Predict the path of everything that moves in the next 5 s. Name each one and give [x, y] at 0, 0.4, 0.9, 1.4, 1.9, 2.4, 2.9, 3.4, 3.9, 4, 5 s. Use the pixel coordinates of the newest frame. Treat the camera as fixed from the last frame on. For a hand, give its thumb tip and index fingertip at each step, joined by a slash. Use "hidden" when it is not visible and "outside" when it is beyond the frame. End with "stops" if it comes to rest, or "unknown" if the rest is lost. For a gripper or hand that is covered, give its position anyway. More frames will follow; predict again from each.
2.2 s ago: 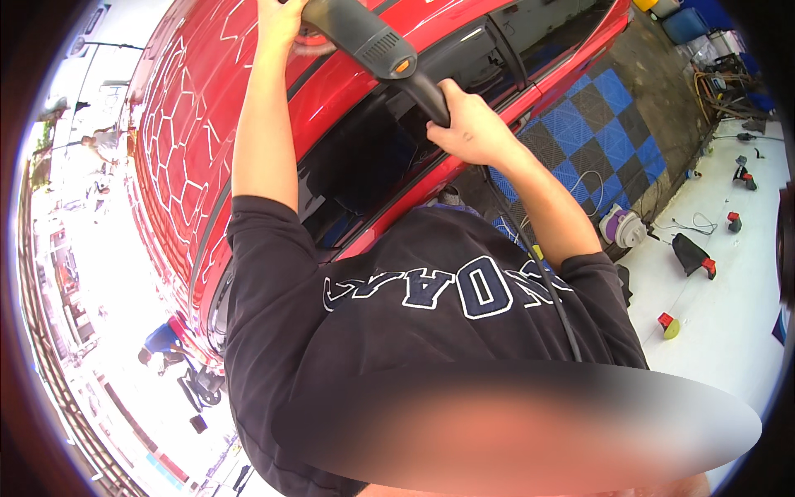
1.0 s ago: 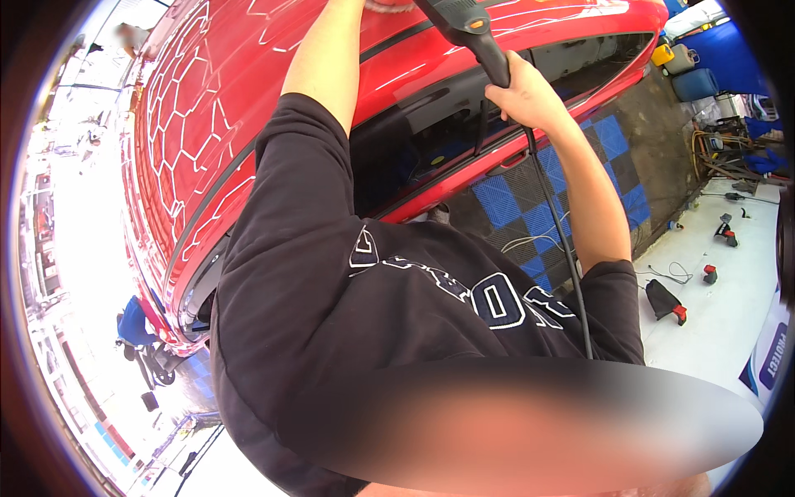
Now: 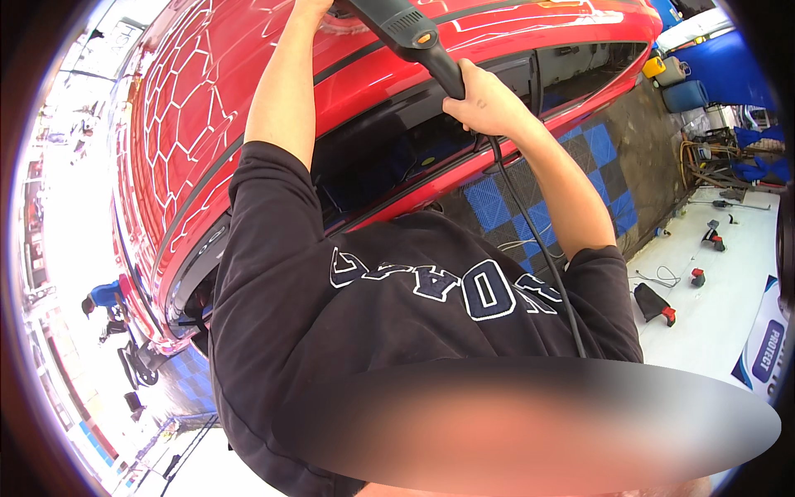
dark grey corded electric polisher: [407, 29] [383, 39] [326, 58] [214, 139] [209, 134] [236, 98] [285, 66] [328, 51] [377, 36] [388, 33] outside
left hand: outside outside [255, 14]/[213, 7] [174, 95]/[158, 88] [175, 87]/[163, 79] [208, 48]/[195, 39] [253, 12]/[242, 2] outside outside outside outside
right hand: [451, 100]/[462, 87] [428, 110]/[440, 93] [380, 127]/[385, 101] [258, 211]/[265, 194] [252, 211]/[260, 197] [273, 183]/[291, 183] [321, 157]/[334, 149] [362, 138]/[372, 134] [400, 118]/[406, 113] [409, 115]/[409, 106] [391, 49]/[401, 51]

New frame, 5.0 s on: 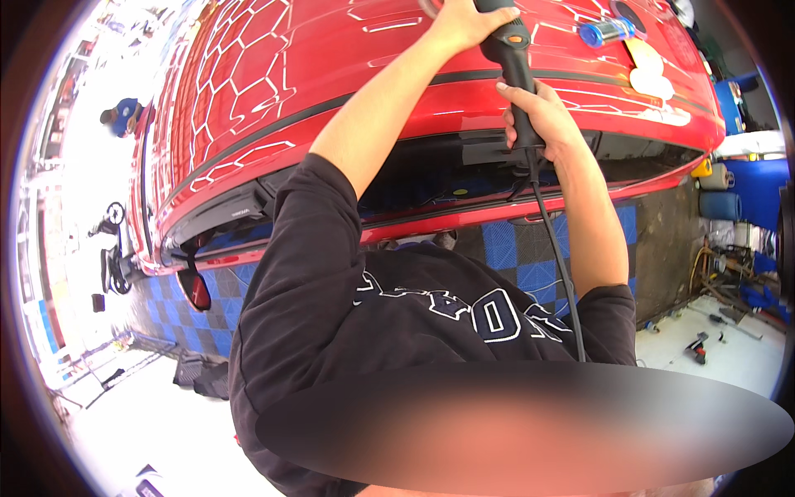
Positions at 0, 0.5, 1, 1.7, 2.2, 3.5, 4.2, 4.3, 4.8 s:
dark grey corded electric polisher: [506, 30] [439, 4] [342, 18] [283, 48] [262, 73] outside outside outside outside
left hand: [508, 15]/outside [408, 398]/[449, 390] [361, 451]/[387, 436] [261, 237]/[257, 178] [239, 46]/[209, 46] outside outside outside outside
right hand: [498, 85]/[502, 89] [446, 71]/[449, 63] [365, 77]/[370, 67] [319, 104]/[322, 91] [292, 132]/[297, 120] [395, 40]/[402, 43] [443, 23]/[452, 27] [424, 22]/[434, 26] [334, 44]/[344, 46]

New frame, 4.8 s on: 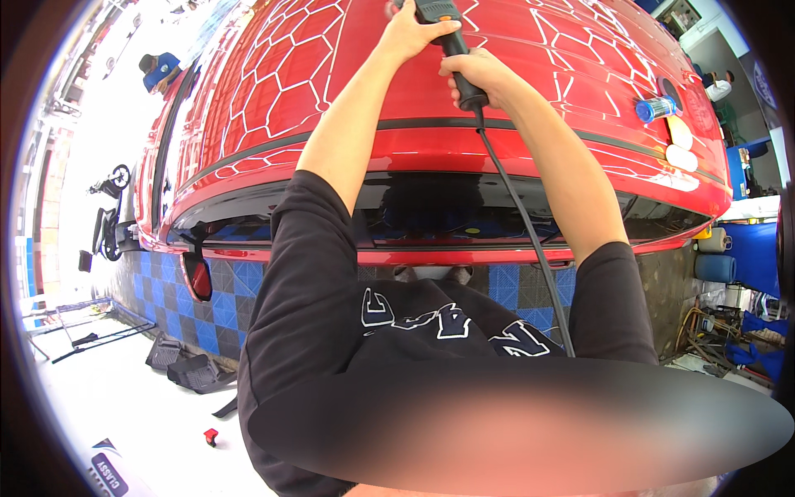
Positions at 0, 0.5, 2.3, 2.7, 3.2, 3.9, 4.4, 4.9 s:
dark grey corded electric polisher: [440, 12] [397, 22] [616, 74] [625, 80] [638, 106] [638, 121] [615, 118] [611, 137]
left hand: [458, 24]/outside [398, 10]/outside [342, 130]/[340, 125] [341, 124]/[340, 122] [340, 123]/[339, 120] [344, 122]/[341, 118] [347, 120]/[345, 114] [349, 114]/[347, 111]
right hand: [441, 70]/[446, 74] [387, 57]/[395, 60] [602, 84]/[604, 90] [612, 97]/[610, 101] [626, 123]/[627, 127] [624, 145]/[626, 150] [602, 170]/[599, 161] [595, 199]/[595, 197]

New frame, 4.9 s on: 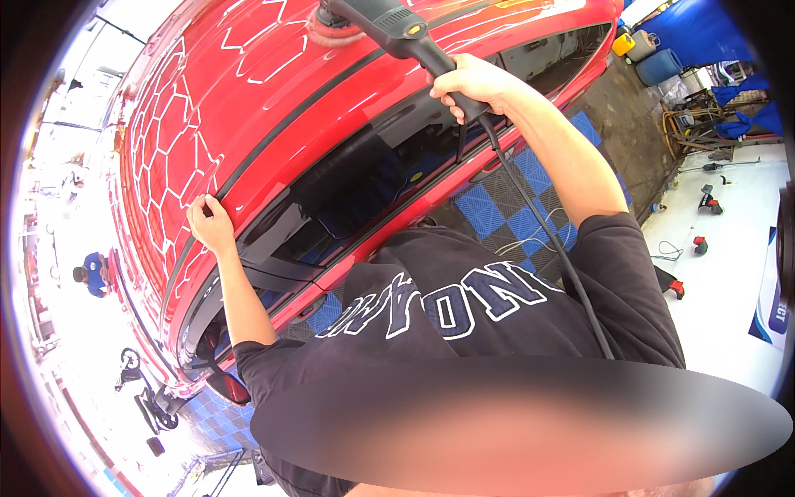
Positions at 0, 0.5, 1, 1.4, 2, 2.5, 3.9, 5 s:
dark grey corded electric polisher: [397, 25] [355, 45] [336, 68] [299, 95] [250, 122] [217, 149] [492, 27] [337, 80]
left hand: [207, 196]/[205, 195] [322, 46]/[340, 48] [303, 39]/[323, 34] [268, 67]/[294, 62] [216, 102]/[241, 94] [186, 139]/[211, 123] outside [303, 26]/[272, 15]
right hand: [430, 91]/[434, 89] [379, 79]/[384, 104] [375, 64]/[384, 81] outside outside [323, 58]/[341, 62] [488, 63]/[513, 80] [379, 145]/[381, 134]

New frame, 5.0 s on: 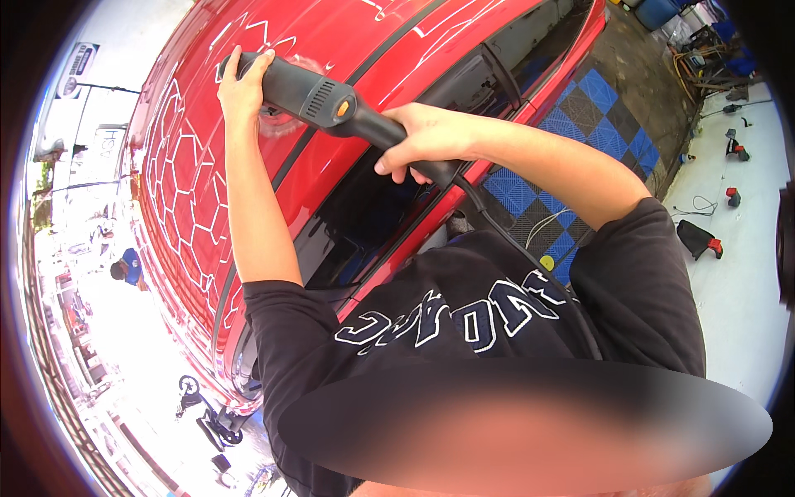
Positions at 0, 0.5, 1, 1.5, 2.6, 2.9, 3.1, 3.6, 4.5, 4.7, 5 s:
dark grey corded electric polisher: [324, 101] [388, 39] [437, 16] [416, 44] [259, 192] [223, 225] [209, 228] [234, 118] [275, 114] [253, 126] [259, 117]
left hand: [274, 51]/[241, 48] outside outside outside [196, 186]/[171, 190] [172, 233]/[160, 237] [167, 242]/[166, 250] [215, 228]/[193, 235] [229, 224]/[208, 231] stops
right hand: [381, 166]/[383, 149] [447, 112]/[441, 94] [477, 83]/[472, 65] [461, 121]/[467, 107] [316, 234]/[324, 211] [266, 255]/[270, 235] [246, 252]/[251, 232] [274, 145]/[286, 133] [322, 154]/[323, 137] [294, 154]/[294, 140] [305, 154]/[307, 136]

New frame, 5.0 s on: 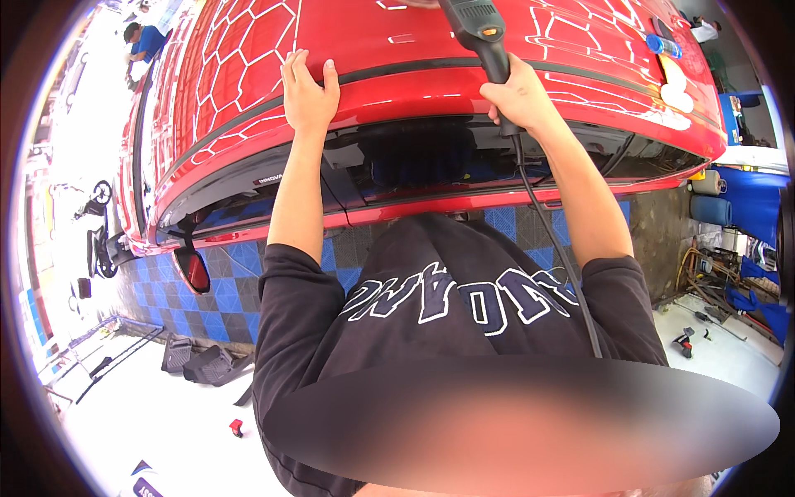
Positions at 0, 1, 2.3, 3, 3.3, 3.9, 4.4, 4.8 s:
dark grey corded electric polisher: [478, 21] [608, 34] outside outside outside outside outside outside
left hand: [330, 62]/[304, 50] [318, 69]/[299, 59] [314, 69]/[297, 59] [314, 67]/[304, 58] [312, 69]/[303, 60] [308, 70]/[300, 63] [302, 73]/[294, 66] [298, 74]/[290, 67]
right hand: [483, 83]/[489, 72] [594, 64]/[595, 64] [541, 30]/[546, 29] [402, 8]/[411, 6] outside outside outside outside/[532, 2]

